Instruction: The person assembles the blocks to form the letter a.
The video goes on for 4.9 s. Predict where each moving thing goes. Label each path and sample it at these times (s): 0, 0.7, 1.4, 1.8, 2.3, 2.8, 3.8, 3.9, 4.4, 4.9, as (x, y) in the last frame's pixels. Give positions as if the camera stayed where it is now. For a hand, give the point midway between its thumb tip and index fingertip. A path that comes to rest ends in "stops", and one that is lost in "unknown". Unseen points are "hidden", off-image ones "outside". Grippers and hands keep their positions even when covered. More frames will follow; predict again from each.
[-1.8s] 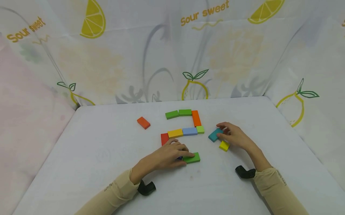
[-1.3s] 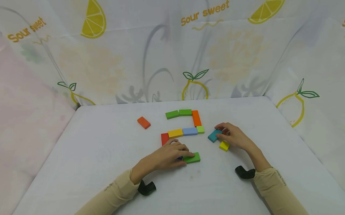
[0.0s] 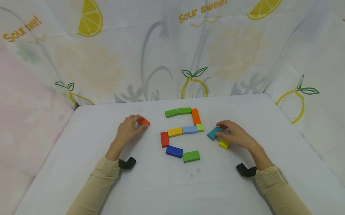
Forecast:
teal rectangular block: (215, 133) (213, 134) (209, 138) (208, 139) (207, 139) (206, 139) stops
orange-red rectangular block: (143, 122) (143, 125) (143, 128) (144, 128) (144, 129) (143, 130) (143, 129) (143, 129) (142, 132) (142, 134)
left hand: (141, 123) (140, 127) (140, 128) (140, 131) (139, 132) (138, 131) (137, 130) (137, 130) (135, 133) (134, 135)
right hand: (214, 130) (211, 135) (207, 138) (207, 139) (206, 140) (204, 140) (202, 139) (202, 139) (209, 136) (219, 147)

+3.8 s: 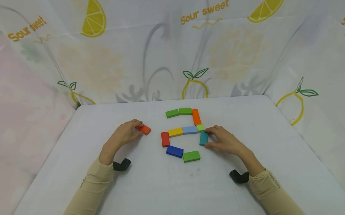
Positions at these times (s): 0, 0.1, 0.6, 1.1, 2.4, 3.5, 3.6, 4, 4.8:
orange-red rectangular block: (144, 129) (144, 129) (143, 132) (143, 133) (142, 133) (142, 141) (142, 143) (143, 154) (152, 166)
small yellow square block: (223, 143) (223, 143) (223, 143) (223, 143) (214, 150) (207, 151) (207, 151) (206, 150) (204, 150)
left hand: (138, 129) (138, 129) (136, 132) (135, 134) (136, 134) (135, 143) (134, 145) (137, 156) (146, 170)
right hand: (203, 139) (203, 139) (209, 137) (219, 147) (212, 152) (205, 155) stops

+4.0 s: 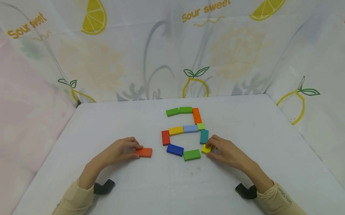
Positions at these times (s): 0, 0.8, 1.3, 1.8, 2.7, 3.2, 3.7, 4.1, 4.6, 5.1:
orange-red rectangular block: (144, 152) (152, 165) (162, 169) (175, 173) (175, 173) (177, 175) (186, 176) (195, 177) (211, 175) (223, 159)
left hand: (137, 155) (147, 168) (156, 173) (169, 177) (160, 139) (167, 150) (167, 150) (173, 141) (183, 137) (182, 147)
right hand: (204, 153) (203, 153) (204, 154) (204, 155) (181, 176) (174, 179) (183, 180) (192, 180) (208, 178) (221, 162)

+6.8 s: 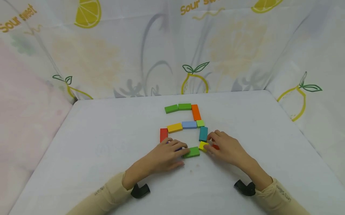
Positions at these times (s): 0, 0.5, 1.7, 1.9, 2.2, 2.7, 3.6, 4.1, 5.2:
left hand: (184, 158) (187, 163) (181, 132) (180, 132) (178, 131) (170, 129) (170, 127) (159, 138) (174, 153)
right hand: (204, 145) (202, 136) (198, 124) (198, 128) (199, 128) (203, 147) (205, 149) (214, 151) (201, 146)

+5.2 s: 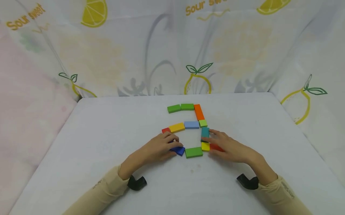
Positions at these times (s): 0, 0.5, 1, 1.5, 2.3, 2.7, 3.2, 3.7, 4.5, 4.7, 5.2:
orange-red rectangular block: (217, 148) (217, 146) (217, 147) (219, 147) (221, 146) (219, 146) (222, 145) (225, 144) (222, 144) (221, 145) (219, 145)
left hand: (176, 153) (186, 166) (187, 165) (186, 165) (176, 148) (176, 148) (175, 149) (175, 148) (176, 148) (176, 148) (181, 150)
right hand: (203, 146) (203, 146) (206, 150) (208, 150) (213, 147) (212, 148) (196, 153) (192, 152) (195, 151) (195, 150) (213, 148)

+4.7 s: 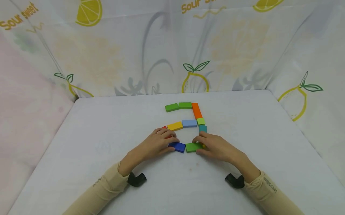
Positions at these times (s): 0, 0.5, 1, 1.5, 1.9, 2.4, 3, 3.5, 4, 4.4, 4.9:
left hand: (173, 147) (179, 149) (196, 149) (196, 147) (199, 143) (178, 148) (184, 149) (185, 149) (171, 148) stops
right hand: (193, 149) (210, 147) (208, 145) (207, 145) (207, 145) (206, 145) (204, 146) (204, 145) (212, 148) (209, 148) (209, 147)

